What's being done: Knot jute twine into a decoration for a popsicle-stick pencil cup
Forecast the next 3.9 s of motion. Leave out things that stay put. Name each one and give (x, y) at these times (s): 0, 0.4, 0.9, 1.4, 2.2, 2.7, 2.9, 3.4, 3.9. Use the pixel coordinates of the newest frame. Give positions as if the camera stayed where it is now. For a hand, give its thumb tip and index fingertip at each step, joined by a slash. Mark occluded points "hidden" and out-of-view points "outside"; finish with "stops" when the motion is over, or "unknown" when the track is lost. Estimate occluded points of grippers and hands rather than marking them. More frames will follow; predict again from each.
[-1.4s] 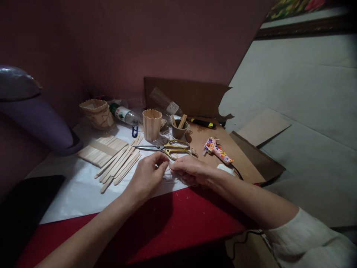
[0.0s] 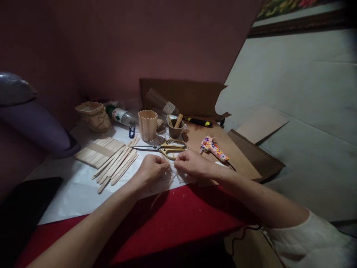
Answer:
left hand: (171, 165)/(169, 169) (172, 165)/(169, 170) (169, 168)/(166, 168) (169, 166)/(166, 168) (167, 166)/(162, 169) (169, 166)/(164, 171) (167, 168)/(166, 170) (168, 180)/(170, 185) (169, 169)/(170, 173)
right hand: (177, 164)/(181, 170) (171, 183)/(176, 190) (172, 160)/(170, 163) (177, 171)/(180, 173) (191, 160)/(190, 162) (166, 162)/(169, 173) (165, 165)/(168, 174) (165, 169)/(174, 174) (170, 173)/(174, 172)

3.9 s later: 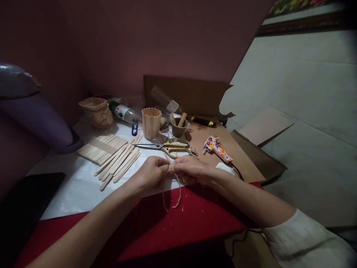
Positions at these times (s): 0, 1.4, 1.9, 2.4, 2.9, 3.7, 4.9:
jute twine: (171, 175) (175, 174) (180, 179) (175, 183) (174, 178) (171, 179) (174, 174)
left hand: (172, 168)/(173, 172) (175, 165)/(171, 171) (176, 165)/(172, 171) (174, 173)/(172, 174) (170, 168)/(168, 171) (144, 181)/(144, 185) (157, 157)/(155, 163)
right hand: (172, 172)/(177, 171) (181, 164)/(188, 170) (184, 189)/(187, 193) (165, 166)/(172, 177) (169, 168)/(177, 174) (172, 169)/(177, 171) (173, 173)/(178, 171)

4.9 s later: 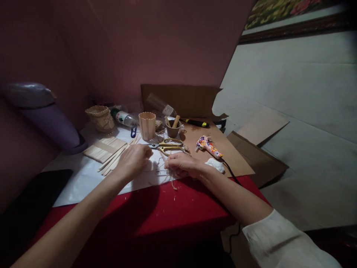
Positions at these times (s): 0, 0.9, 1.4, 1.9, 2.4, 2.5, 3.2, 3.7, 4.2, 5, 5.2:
left hand: (152, 155)/(150, 159) (167, 163)/(162, 167) (168, 162)/(163, 165) (168, 162)/(163, 166) (167, 163)/(163, 166) (168, 163)/(163, 166) (170, 163)/(164, 167) (167, 163)/(164, 167) (168, 161)/(166, 166) (165, 163)/(163, 162) (166, 163)/(164, 162)
right hand: (165, 167)/(170, 165) (166, 166)/(171, 168) (172, 164)/(175, 168) (170, 163)/(171, 166) (172, 163)/(175, 165) (173, 162)/(175, 165) (172, 163)/(176, 165) (167, 166)/(168, 170) (172, 184)/(170, 184) (168, 147)/(165, 163) (160, 158)/(163, 170)

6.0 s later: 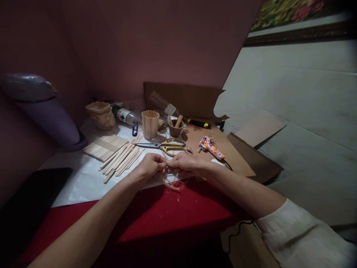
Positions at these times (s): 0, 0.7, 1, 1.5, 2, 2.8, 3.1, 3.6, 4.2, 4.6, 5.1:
left hand: (168, 165)/(167, 169) (174, 190)/(178, 194) (165, 163)/(166, 165) (170, 166)/(167, 168) (170, 166)/(168, 168) (171, 163)/(166, 165) (169, 165)/(165, 166) (168, 165)/(166, 164) (170, 164)/(165, 167) (169, 166)/(166, 169) (172, 175)/(175, 176)
right hand: (163, 164)/(172, 171) (166, 169)/(172, 171) (168, 169)/(173, 167) (173, 169)/(175, 171) (177, 165)/(178, 165) (169, 177)/(171, 175) (181, 176)/(189, 178) (162, 160)/(168, 169) (173, 158)/(173, 163) (163, 166)/(173, 171) (169, 171)/(174, 171)

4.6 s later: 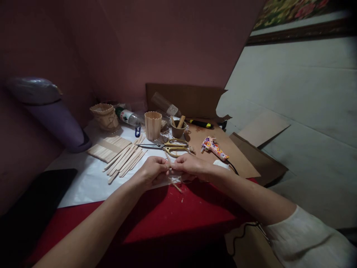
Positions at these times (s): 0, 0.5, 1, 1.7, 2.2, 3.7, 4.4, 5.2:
left hand: (172, 167)/(170, 170) (176, 175)/(179, 177) (174, 165)/(172, 165) (176, 167)/(171, 170) (176, 166)/(172, 169) (172, 167)/(168, 167) (168, 166)/(166, 171) (177, 166)/(175, 169)
right hand: (166, 167)/(176, 172) (172, 172)/(177, 172) (171, 170)/(177, 170) (178, 169)/(179, 173) (176, 167)/(177, 171) (175, 159)/(177, 168) (168, 165)/(176, 173) (174, 170)/(176, 171)

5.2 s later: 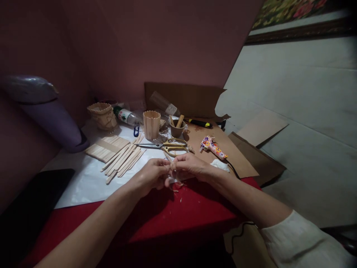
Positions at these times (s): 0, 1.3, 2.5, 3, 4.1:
left hand: (175, 165)/(173, 169) (176, 168)/(170, 172) (175, 165)/(169, 169) (174, 170)/(170, 171) (170, 174)/(170, 179)
right hand: (173, 170)/(174, 171) (178, 174)/(181, 177) (172, 184)/(172, 177) (175, 158)/(176, 168) (172, 175)/(179, 174)

